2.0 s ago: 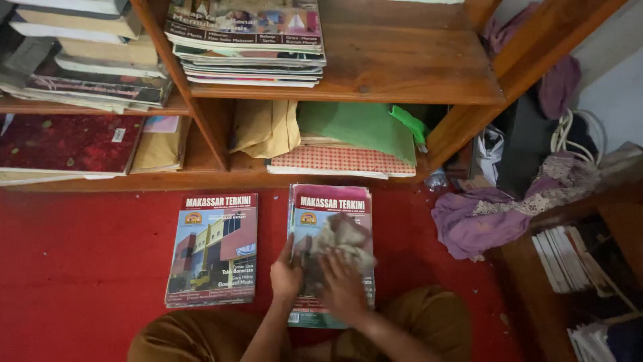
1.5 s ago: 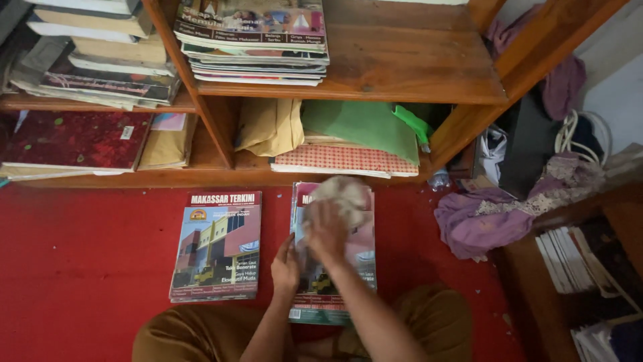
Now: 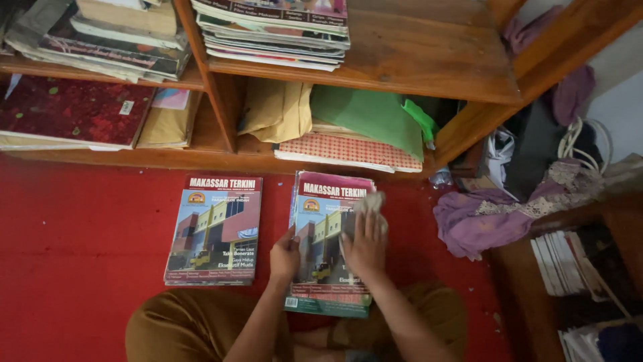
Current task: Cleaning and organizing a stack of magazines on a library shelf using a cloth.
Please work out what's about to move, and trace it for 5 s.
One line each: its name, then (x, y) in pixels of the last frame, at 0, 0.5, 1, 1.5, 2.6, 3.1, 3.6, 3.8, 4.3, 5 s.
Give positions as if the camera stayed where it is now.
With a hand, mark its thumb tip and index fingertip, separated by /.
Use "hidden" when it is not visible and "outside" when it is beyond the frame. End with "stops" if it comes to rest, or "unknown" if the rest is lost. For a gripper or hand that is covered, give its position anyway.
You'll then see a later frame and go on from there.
gray cleaning cloth: (370, 209) (327, 217) (344, 250) (376, 242) (348, 191) (328, 252) (309, 223) (319, 255) (331, 205) (342, 217)
Makassar Terkini magazine with building cover: (328, 239) (330, 235) (315, 229) (322, 237) stops
left hand: (297, 238)/(295, 226) (286, 232)/(289, 229) (284, 232)/(281, 219) (311, 230)/(283, 203) (302, 235)/(284, 205) (296, 233)/(283, 206) (282, 219)/(283, 214) (290, 222)/(277, 209) (292, 218)/(282, 210) (298, 232)/(287, 207)
right hand: (342, 234)/(360, 212) (295, 251)/(297, 219) (335, 267)/(346, 223) (365, 250)/(383, 229) (335, 201)/(345, 180) (318, 263)/(314, 255) (292, 240)/(288, 214) (309, 286)/(308, 263) (311, 221)/(315, 194) (343, 223)/(351, 198)

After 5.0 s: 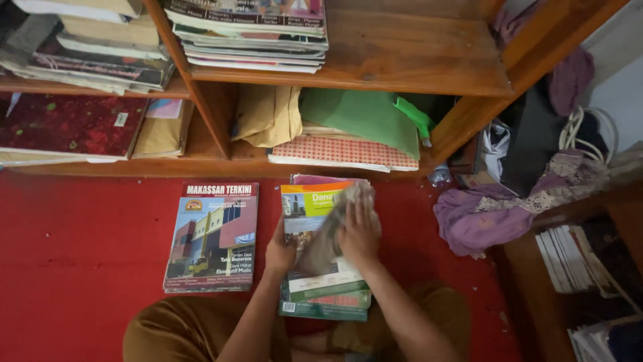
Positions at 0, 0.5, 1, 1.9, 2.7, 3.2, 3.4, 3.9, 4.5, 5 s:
gray cleaning cloth: (340, 221) (319, 253) (334, 204) (349, 216) (337, 21) (303, 37) (307, 33) (247, 245) (251, 249) (276, 232)
Makassar Terkini magazine with building cover: (321, 242) (326, 241) (332, 240) (293, 154) outside outside outside outside stops
Makassar Terkini magazine with building cover: (214, 235) (214, 235) (214, 235) (214, 235) (214, 235) (214, 235) (214, 235) (213, 226) (220, 223) (235, 202)
left hand: (296, 237)/(285, 213) (285, 242)/(284, 217) (296, 217)/(298, 213) (251, 189)/(244, 172) (264, 25)/(266, 5) (262, 10)/outside (258, 19)/outside (205, 217)/(184, 204) (200, 218)/(182, 220) (207, 209)/(199, 194)
right hand: (341, 227)/(348, 202) (302, 276)/(306, 248) (319, 212)/(321, 197) (359, 192)/(355, 188) outside (304, 27)/outside (305, 31)/(303, 2) (242, 217)/(255, 200) (250, 237)/(264, 222) (277, 218)/(286, 205)

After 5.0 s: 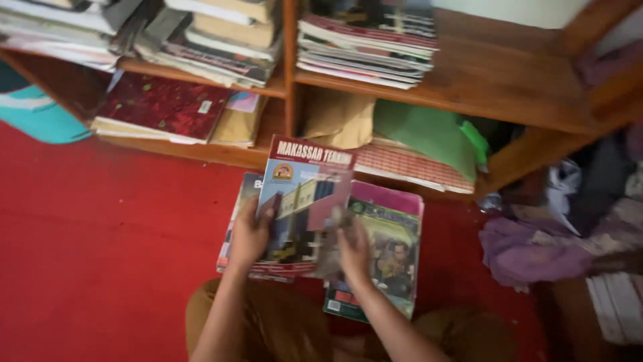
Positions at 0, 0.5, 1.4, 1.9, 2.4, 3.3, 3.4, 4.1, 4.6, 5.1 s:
gray cleaning cloth: (334, 243) (399, 245) (383, 199) (368, 278) (403, 201) (387, 252) (393, 254) (396, 252) (367, 199) (412, 209)
Makassar Terkini magazine with building cover: (301, 208) (386, 246) (384, 249) (385, 251) (382, 248) (405, 252) (402, 242) (383, 256) stops
left hand: (273, 210)/(267, 194) (362, 236)/(350, 214) (353, 244)/(347, 217) (352, 242)/(347, 218) (352, 242)/(348, 219) (354, 241)/(372, 247) (363, 246)/(381, 247) (356, 250)/(345, 218) (353, 246)/(343, 223) (345, 242)/(339, 221)
right hand: (338, 231)/(345, 219) (400, 258)/(394, 244) (366, 217)/(370, 203) (364, 304)/(363, 281) (381, 209)/(392, 190) (371, 260)/(370, 245) (379, 252)/(385, 242) (377, 275)/(393, 247) (348, 221)/(358, 199) (389, 226)/(404, 204)

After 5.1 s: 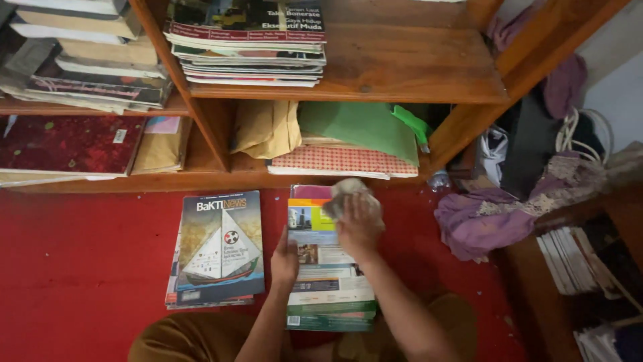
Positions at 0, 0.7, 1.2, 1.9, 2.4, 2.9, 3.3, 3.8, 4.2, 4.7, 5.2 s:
gray cleaning cloth: (354, 201) (366, 244) (325, 231) (355, 205) (331, 256) (388, 239) (337, 260) (321, 197) (317, 194) (315, 278) (322, 232)
Makassar Terkini magazine with building cover: (330, 255) (333, 257) (338, 257) (333, 259) (341, 264) (328, 250) stops
left hand: (296, 246)/(287, 227) (303, 252)/(293, 225) (296, 256)/(292, 231) (302, 248)/(292, 229) (292, 253)/(305, 260) (301, 276)/(302, 262) (293, 259)/(284, 240) (290, 267)/(282, 238) (290, 269)/(283, 240) (282, 265)/(280, 247) (292, 262)/(288, 247)
right hand: (335, 222)/(345, 197) (354, 274)/(357, 241) (303, 259)/(311, 231) (333, 227)/(341, 203) (304, 287)/(314, 253) (365, 264)/(377, 222) (326, 289)/(329, 261) (299, 219)/(303, 200) (300, 209)/(298, 187) (297, 309)/(305, 291) (298, 244)/(308, 214)

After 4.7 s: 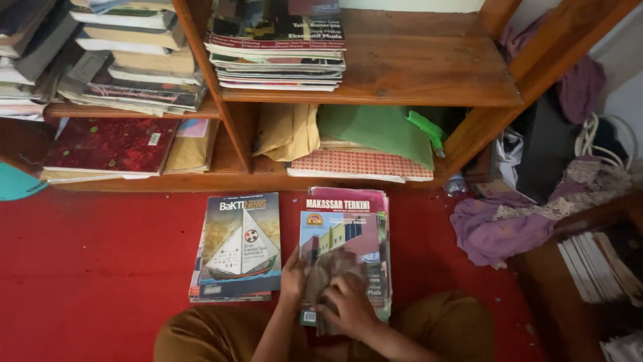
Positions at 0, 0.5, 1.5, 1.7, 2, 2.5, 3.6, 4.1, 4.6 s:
gray cleaning cloth: (334, 277) (340, 232) (372, 281) (361, 284) (357, 205) (335, 48) (253, 200) (265, 250) (275, 242)
Makassar Terkini magazine with building cover: (341, 253) (343, 250) (345, 249) (323, 226) (301, 127) outside (280, 17) stops
BaKTI News magazine with sailboat cover: (240, 244) (240, 244) (240, 244) (240, 244) (240, 244) (240, 244) (240, 244) (242, 239) (251, 236)
left hand: (300, 264)/(298, 247) (310, 262)/(306, 247) (306, 278)/(302, 253) (282, 258)/(269, 234) (248, 176)/(230, 141) (283, 64)/(257, 10) (229, 204)/(217, 181) (227, 243)/(209, 236) (220, 237)/(220, 229)
right hand: (316, 306)/(323, 289) (317, 243)/(327, 214) (364, 275)/(387, 255) (363, 273)/(372, 254) (366, 191)/(371, 167) (336, 30)/(346, 17) (262, 179)/(258, 173) (269, 234)/(273, 239) (282, 224)/(285, 235)

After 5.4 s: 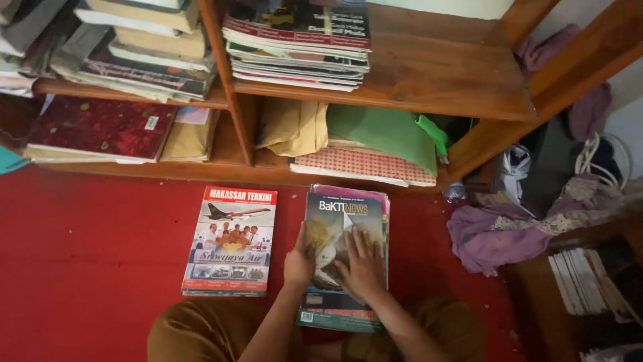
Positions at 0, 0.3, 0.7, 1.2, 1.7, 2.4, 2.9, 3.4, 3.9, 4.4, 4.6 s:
gray cleaning cloth: (344, 251) (359, 215) (316, 212) (364, 229) (322, 210) (368, 201) (344, 254) (336, 217) (368, 251) (322, 253) (337, 277)
right hand: (338, 259)/(349, 230) (342, 223)/(360, 202) (312, 216)/(313, 195) (356, 237)/(365, 215) (318, 221)/(323, 196) (351, 206)/(368, 191) (335, 260)/(344, 233) (322, 224)/(335, 201) (355, 259)/(367, 233) (316, 263)/(317, 233) (328, 295)/(336, 263)

